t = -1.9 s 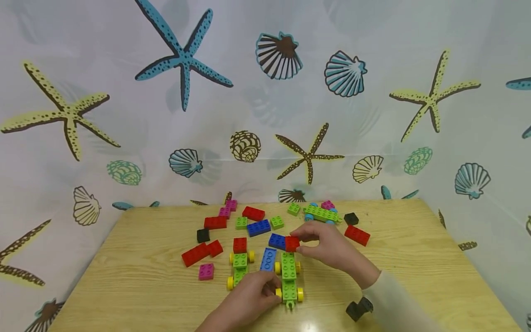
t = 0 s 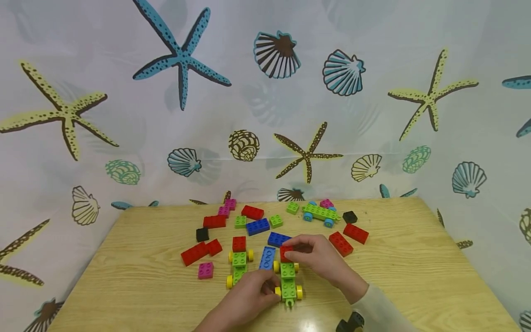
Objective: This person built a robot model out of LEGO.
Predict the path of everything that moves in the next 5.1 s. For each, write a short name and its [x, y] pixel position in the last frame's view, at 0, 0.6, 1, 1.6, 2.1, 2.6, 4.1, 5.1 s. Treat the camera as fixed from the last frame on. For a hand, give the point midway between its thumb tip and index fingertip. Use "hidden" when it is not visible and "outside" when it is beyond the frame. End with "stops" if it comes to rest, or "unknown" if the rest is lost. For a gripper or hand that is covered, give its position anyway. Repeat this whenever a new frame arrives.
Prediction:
small red square brick: [287, 254] [287, 254] [288, 255] [287, 254] [287, 254] [287, 254] [291, 241] [292, 224]
green car base with yellow wheels: [288, 280] [288, 280] [288, 281] [288, 281] [288, 281] [288, 281] [292, 266] [292, 246]
long dark blue brick: [280, 240] [280, 240] [280, 240] [280, 240] [280, 240] [280, 240] [278, 239] [276, 228]
left hand: [267, 280] [267, 279] [266, 279] [267, 280] [267, 279] [268, 278] [264, 272] [257, 267]
right hand: [268, 240] [268, 241] [269, 242] [270, 244] [271, 243] [270, 243] [275, 238] [278, 219]

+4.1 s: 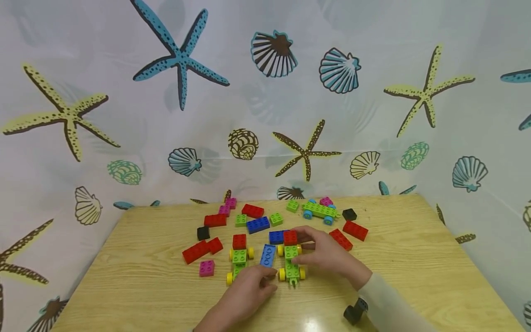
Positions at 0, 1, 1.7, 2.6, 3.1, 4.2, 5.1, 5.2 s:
small red square brick: [290, 238] [291, 221] stops
green car base with yellow wheels: [292, 263] [292, 244] stops
light blue flat plate: [268, 255] [268, 255] [267, 256] [269, 255] [272, 262] [289, 265] [292, 280] [292, 280]
long dark blue brick: [278, 237] [275, 226] stops
left hand: [265, 269] [257, 264] [256, 255] [254, 258] [255, 258] [262, 255] [268, 271] [268, 270]
right hand: [275, 236] [278, 217] [255, 248] [257, 255] [266, 249] [279, 253] [280, 269] [280, 269]

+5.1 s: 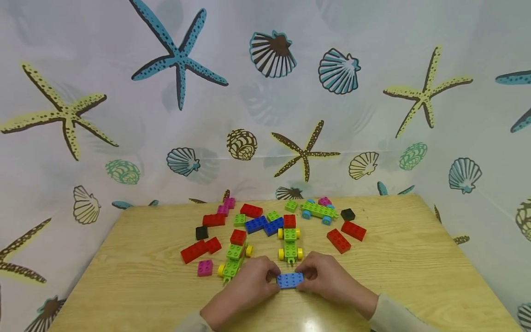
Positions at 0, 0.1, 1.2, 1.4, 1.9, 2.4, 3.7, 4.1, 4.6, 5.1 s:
long red brick: [339, 241] [339, 241] [339, 241] [339, 241] [339, 241] [337, 241] [339, 238] [339, 238] [325, 256] [312, 269]
right hand: [278, 269] [278, 269] [280, 269] [285, 260] [306, 234] [316, 227] [316, 231] [316, 232] [304, 245] [292, 257]

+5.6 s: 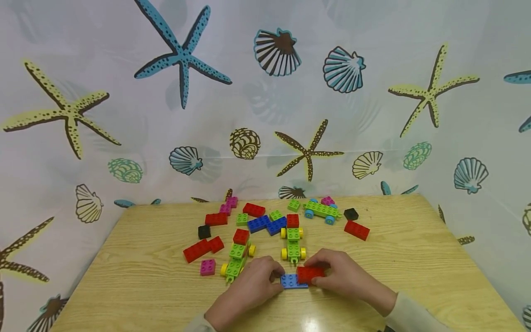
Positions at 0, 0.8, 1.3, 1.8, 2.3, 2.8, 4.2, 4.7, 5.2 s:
left hand: [270, 270] [270, 271] [269, 271] [269, 271] [270, 271] [229, 234] [194, 242] [193, 241] [195, 234]

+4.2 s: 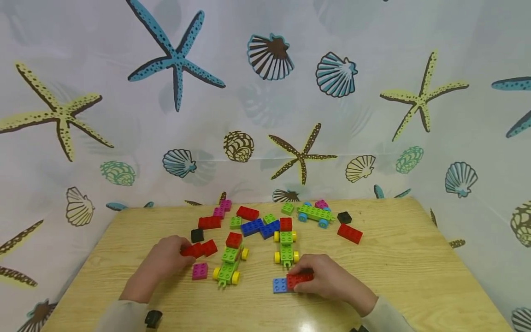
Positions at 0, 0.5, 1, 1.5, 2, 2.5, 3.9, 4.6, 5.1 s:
long red brick: [192, 251] [190, 251] [193, 243] [218, 246] [269, 275] [273, 280] stops
left hand: [187, 245] [187, 244] [188, 237] [216, 237] [256, 266] [263, 270] [262, 273] [269, 273] [269, 273]

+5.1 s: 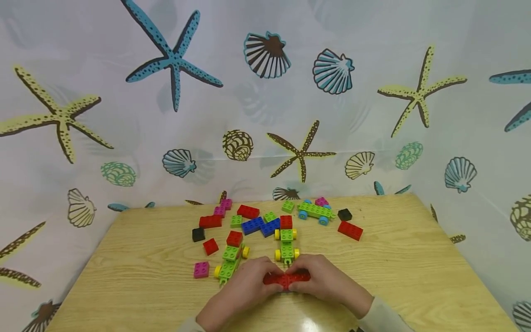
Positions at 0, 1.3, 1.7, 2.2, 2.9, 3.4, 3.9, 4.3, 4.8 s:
green car with yellow wheels and red top brick: [230, 258] [230, 258] [230, 258] [231, 259] [234, 261] [245, 269] [252, 272] [256, 275] [259, 276]
light blue flat plate: hidden [285, 290] [287, 286] [289, 278] [291, 268] [282, 258] [279, 253] [277, 254] [275, 258]
long red brick: [298, 279] [298, 279] [303, 274] [306, 267] [306, 256] [296, 246] [293, 242] [291, 244] [289, 246]
long red brick: [275, 280] [274, 280] [279, 275] [280, 267] [281, 259] [272, 247] [268, 244] [266, 244] [264, 248]
left hand: [269, 271] [258, 263] [219, 229] [222, 227] [227, 231] [235, 239] [241, 243] [245, 244] [246, 245]
right hand: [271, 269] [274, 269] [277, 266] [279, 258] [280, 249] [271, 240] [269, 236] [267, 237] [265, 239]

